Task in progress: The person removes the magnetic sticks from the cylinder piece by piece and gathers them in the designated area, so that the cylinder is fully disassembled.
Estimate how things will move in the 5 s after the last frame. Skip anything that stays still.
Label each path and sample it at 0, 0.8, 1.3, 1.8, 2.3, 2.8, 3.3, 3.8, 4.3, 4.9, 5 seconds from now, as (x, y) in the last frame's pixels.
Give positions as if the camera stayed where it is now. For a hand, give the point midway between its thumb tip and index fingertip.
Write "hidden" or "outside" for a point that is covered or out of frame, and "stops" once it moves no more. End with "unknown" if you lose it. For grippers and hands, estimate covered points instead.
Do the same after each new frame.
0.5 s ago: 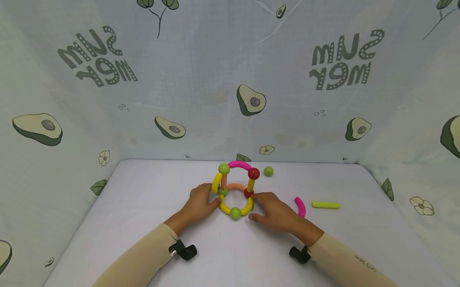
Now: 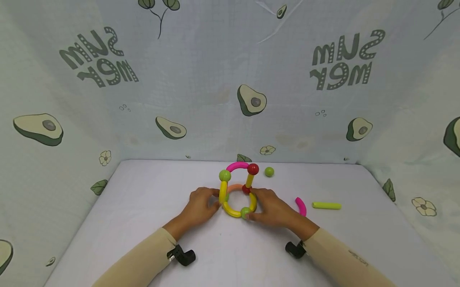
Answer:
yellow curved magnetic stick: (223, 191) (233, 198) (236, 198) (237, 198) (234, 199) (233, 197) (233, 198) (234, 199) (254, 200) (272, 199) (275, 200)
green magnetic ball: (225, 175) (229, 183) (230, 183) (230, 184) (226, 181) stops
red magnetic ball: (253, 169) (250, 166) (248, 164) (243, 163) (241, 160) stops
left hand: (228, 199) (230, 207) (233, 192) (241, 190) (238, 187) (237, 184) stops
right hand: (255, 205) (259, 204) (262, 201) (260, 198) (243, 201) (241, 201) (239, 200) (238, 202) (259, 204) (277, 202) (279, 202)

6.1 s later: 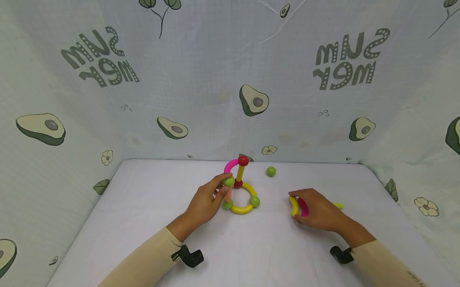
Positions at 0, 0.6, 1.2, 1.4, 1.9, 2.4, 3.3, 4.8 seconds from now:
pink curved magnetic stick: (230, 164) (230, 164) (230, 164) (230, 164) (230, 165) (228, 169) (229, 172) (228, 175)
left hand: (239, 184) (238, 184) (239, 185) (238, 184) (237, 194) (240, 203) (232, 183) (240, 185)
right hand: (301, 208) (303, 210) (287, 205) (276, 206) (266, 207) (266, 204) (258, 175) (241, 173)

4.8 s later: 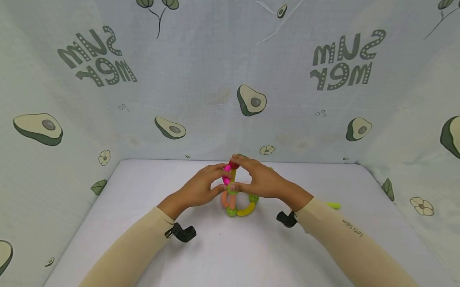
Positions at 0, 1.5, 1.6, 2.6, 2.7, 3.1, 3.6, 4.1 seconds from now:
pink curved magnetic stick: (226, 175) (200, 188) (197, 190) (184, 200) stops
left hand: (237, 185) (210, 190) (206, 192) (193, 201) (193, 202) (193, 202) (221, 199) (244, 204)

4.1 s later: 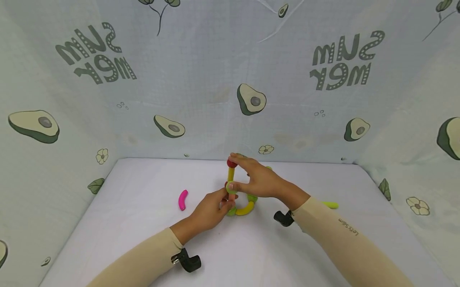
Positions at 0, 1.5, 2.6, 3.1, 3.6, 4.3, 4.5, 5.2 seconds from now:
green magnetic ball: (231, 187) (234, 188) (236, 186) (259, 165) (273, 163) (280, 164) (280, 167) (279, 171)
right hand: (236, 172) (239, 188) (242, 186) (265, 165) (280, 163) (288, 164) (288, 167) (288, 171)

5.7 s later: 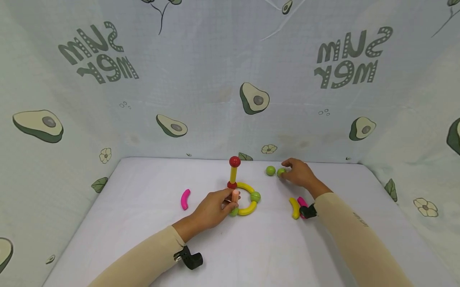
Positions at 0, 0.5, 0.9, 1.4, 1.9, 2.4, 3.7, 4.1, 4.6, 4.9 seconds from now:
red magnetic ball: (235, 162) (235, 162) (235, 162) (234, 161) (234, 162) (235, 162) (274, 156) (285, 161) (292, 167) (294, 171)
left hand: (246, 204) (238, 184) (239, 176) (243, 174) stops
right hand: (290, 171) (278, 158) (255, 160) (243, 160) (241, 164) (242, 165) (280, 157) (292, 161) (300, 168) (303, 172)

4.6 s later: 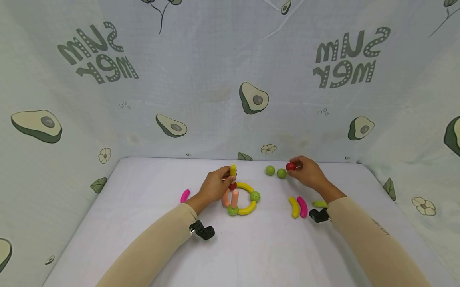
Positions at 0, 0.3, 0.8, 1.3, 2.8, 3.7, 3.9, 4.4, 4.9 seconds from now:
red magnetic ball: (291, 167) (293, 170) (293, 175) stops
peach straight magnetic stick: (234, 199) (234, 199) (234, 199) (234, 199) (234, 199) (237, 196) (244, 193) (265, 193) (284, 193)
left hand: (243, 175) (243, 175) (244, 175) (242, 173) (243, 212) stops
right hand: (299, 168) (302, 172) (301, 177) (302, 171) (242, 210) (245, 205) (254, 200) (280, 199) (300, 199)

